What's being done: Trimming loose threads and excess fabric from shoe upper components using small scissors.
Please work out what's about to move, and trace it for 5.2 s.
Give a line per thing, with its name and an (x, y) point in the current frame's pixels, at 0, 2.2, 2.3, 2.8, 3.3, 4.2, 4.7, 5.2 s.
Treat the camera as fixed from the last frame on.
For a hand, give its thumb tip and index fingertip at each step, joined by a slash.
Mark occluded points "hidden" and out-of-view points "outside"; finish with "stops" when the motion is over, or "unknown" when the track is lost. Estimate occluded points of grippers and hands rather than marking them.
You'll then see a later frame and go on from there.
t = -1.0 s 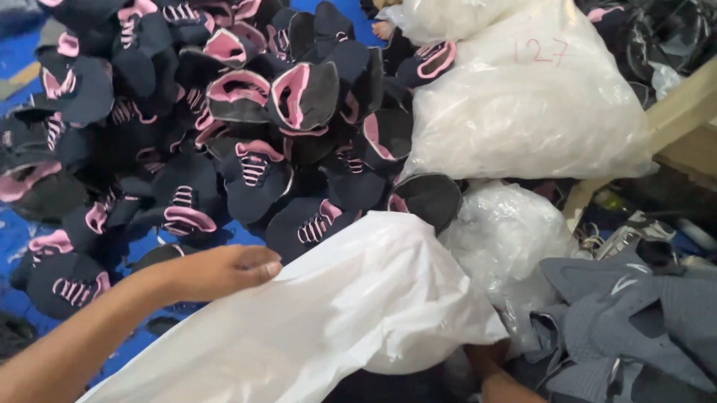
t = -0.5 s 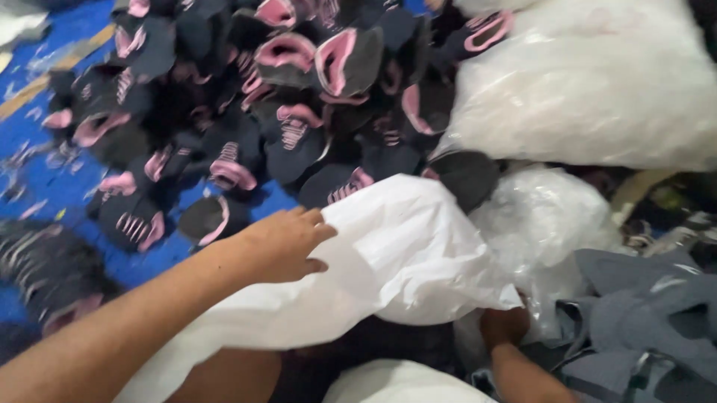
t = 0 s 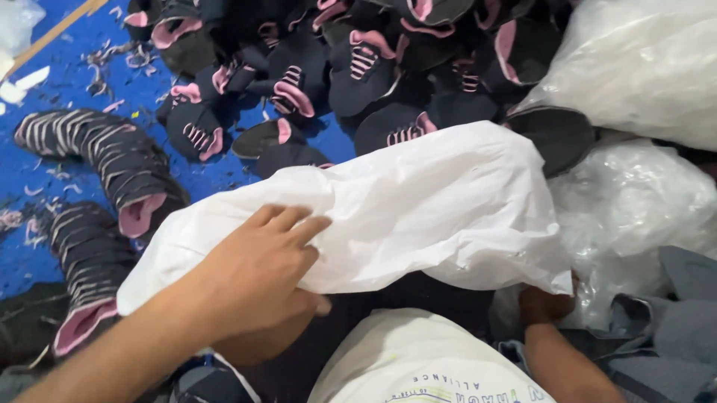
white plastic sheet: (358, 218) (342, 232) (337, 227) (355, 236) (332, 194) (308, 199) stops
navy and pink shoe upper: (267, 139) (267, 139) (267, 139) (267, 139) (267, 139) (284, 86) (300, 106) (292, 105)
left hand: (314, 303)/(303, 256) (240, 313)/(250, 311) (248, 299)/(256, 293) (290, 297)/(298, 283) (360, 209)/(376, 169) (264, 98)/(252, 83) (298, 144)/(277, 123) (301, 147)/(280, 123)

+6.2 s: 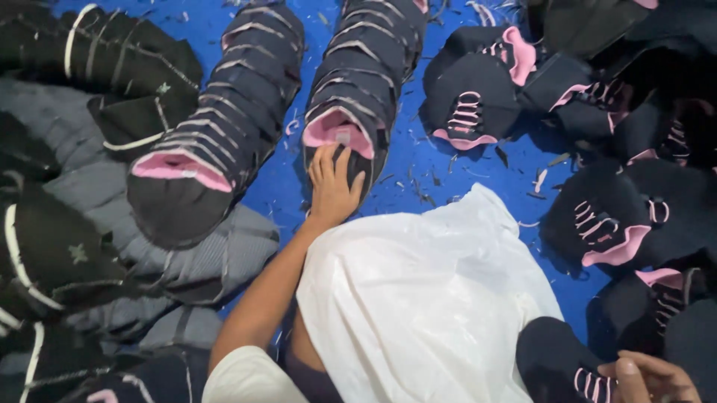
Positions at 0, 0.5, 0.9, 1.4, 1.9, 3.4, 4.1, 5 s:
white plastic sheet: (431, 308) (431, 308) (431, 308) (431, 308) (446, 401) (414, 335) (431, 380) (433, 392)
small red-handled scissors: hidden (626, 386) outside outside outside outside outside outside
navy and pink shoe upper: (339, 146) (331, 117) (357, 132) stops
navy and pink shoe upper: (596, 227) (596, 227) (590, 239) outside outside outside outside outside
left hand: (352, 161)/(336, 140) (369, 125)/(359, 107) (596, 246)/(625, 232) outside/(670, 366) outside (243, 298)/(239, 299) (301, 281)/(307, 273) (464, 317)/(475, 298)
right hand: (628, 353)/(631, 360) (608, 366)/(598, 359) (684, 394)/(678, 387) outside outside outside outside outside

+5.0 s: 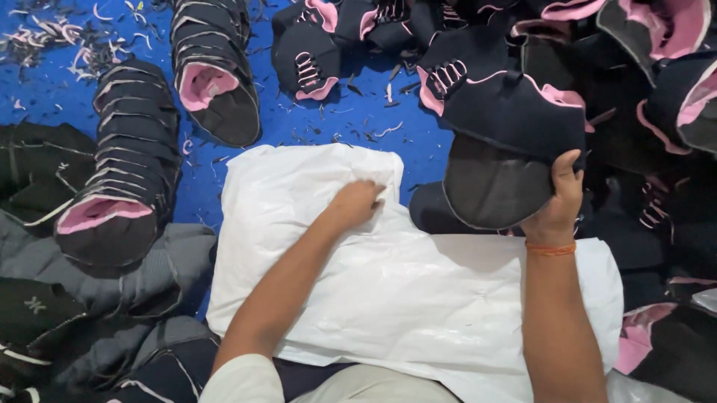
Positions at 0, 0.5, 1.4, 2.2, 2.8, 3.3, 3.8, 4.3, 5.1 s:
white plastic sheet: (398, 285) (396, 307) stops
small red-handled scissors: (543, 166) (522, 170) (482, 189) (479, 181) (461, 225) (446, 260) hidden hidden hidden
navy and pink shoe upper: (513, 146) (452, 176) (406, 178) (400, 162) (189, 103) (214, 113) (215, 138) (241, 124) (233, 137)
left hand: (379, 205)/(383, 189) (418, 189)/(401, 120) (405, 180)/(397, 145) (422, 206)/(410, 177) (246, 99)/(221, 99) (239, 79)/(209, 111) (273, 134)/(238, 128) (285, 129)/(270, 137) (462, 237)/(459, 229)
right hand: (572, 149)/(537, 127) (511, 168)/(491, 146) (444, 198)/(448, 181) (452, 188)/(466, 169) (420, 230)/(420, 214) (433, 267)/(433, 248) (465, 246)/(452, 234) (429, 240)/(430, 229) (521, 136)/(513, 132)

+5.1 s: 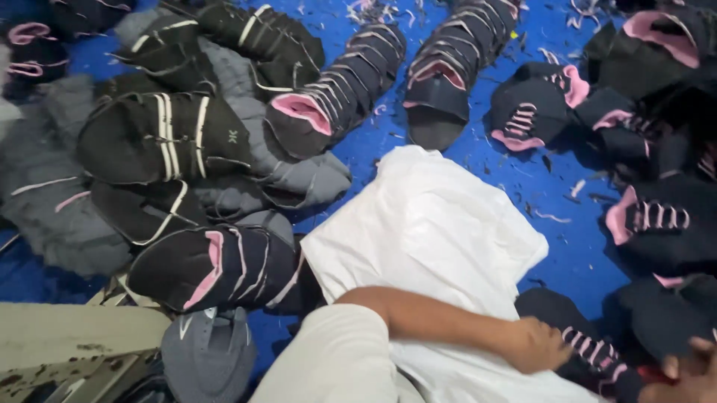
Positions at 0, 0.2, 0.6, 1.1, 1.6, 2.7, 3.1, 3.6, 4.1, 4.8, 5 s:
small red-handled scissors: hidden outside outside outside outside (619, 373) (629, 387) (602, 370) (582, 366) outside outside
navy and pink shoe upper: (678, 319) (678, 319) outside outside outside (585, 197) (442, 147) (480, 115) (492, 106) (516, 150) (516, 150)
navy and pink shoe upper: (667, 218) (667, 218) (667, 218) (667, 218) (667, 218) (667, 218) (667, 218) (667, 218) (667, 218) (707, 276) (715, 284)
left hand: (548, 359)/(549, 351) (569, 360)/(575, 354) (624, 372)/(671, 326) (681, 302)/(679, 291) (592, 348)/(640, 303) (529, 187)/(556, 175) (417, 132)/(420, 120) (449, 113)/(433, 86) (487, 141)/(470, 122) (643, 311)/(653, 256) (644, 287)/(656, 268)
right hand: (694, 347)/(689, 335) outside outside outside (626, 399)/(663, 380) (597, 345)/(611, 340) (605, 356)/(608, 355) (578, 342)/(587, 343) (560, 343)/(568, 341) (676, 391)/(671, 388) outside

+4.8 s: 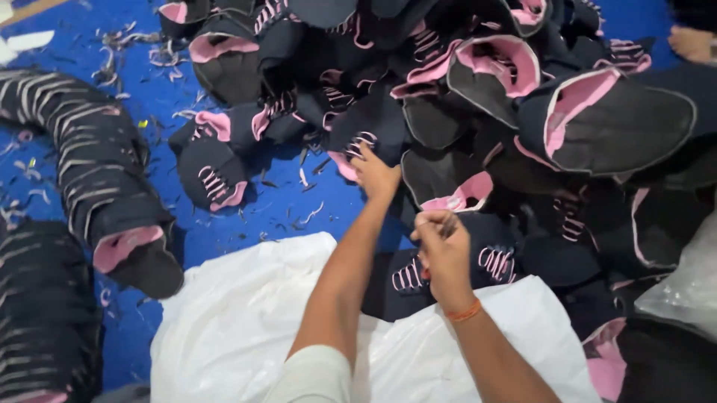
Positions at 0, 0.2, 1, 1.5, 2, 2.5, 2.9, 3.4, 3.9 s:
small red-handled scissors: (441, 233) (466, 225) (420, 254) hidden hidden hidden hidden (426, 251) hidden
navy and pink shoe upper: (370, 134) (369, 139) (339, 252) (352, 274) (358, 271) (370, 279) (342, 275) (337, 271) (294, 296)
left hand: (401, 170)/(362, 141) (377, 164)/(366, 149) (296, 231)/(319, 220) (342, 262)/(341, 236) (314, 292)/(314, 259) (350, 281)/(346, 242) (353, 278)/(352, 250) (357, 291)/(355, 261) (299, 269)/(294, 226)
right hand: (421, 219)/(421, 219) (444, 212)/(442, 212) (390, 280)/(379, 281) (410, 301)/(403, 300) (386, 280)/(405, 223) (393, 265)/(407, 238) (394, 263)/(400, 247) (395, 272)/(401, 247) (382, 267)/(387, 245)

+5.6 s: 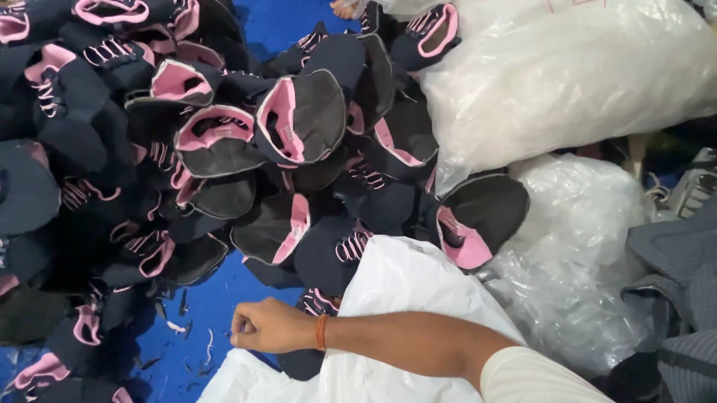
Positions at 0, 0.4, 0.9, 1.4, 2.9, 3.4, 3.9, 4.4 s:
small red-handled scissors: hidden hidden hidden hidden (236, 292) (235, 332) (252, 307) (267, 287)
navy and pink shoe upper: (308, 336) (308, 336) (291, 309) (273, 333) (271, 358) outside outside (134, 396)
left hand: (169, 389)/(150, 370) (280, 298)/(263, 286) (320, 282)/(314, 278) (280, 270)/(271, 262) (310, 320)/(293, 298) outside outside/(127, 383) (200, 384)/(153, 379)
right hand: (234, 343)/(242, 334) (229, 304)/(232, 307) (239, 261)/(231, 259) (213, 284)/(211, 277) (215, 300)/(220, 299) (227, 352)/(217, 344) (234, 344)/(213, 320) (248, 305)/(238, 303)

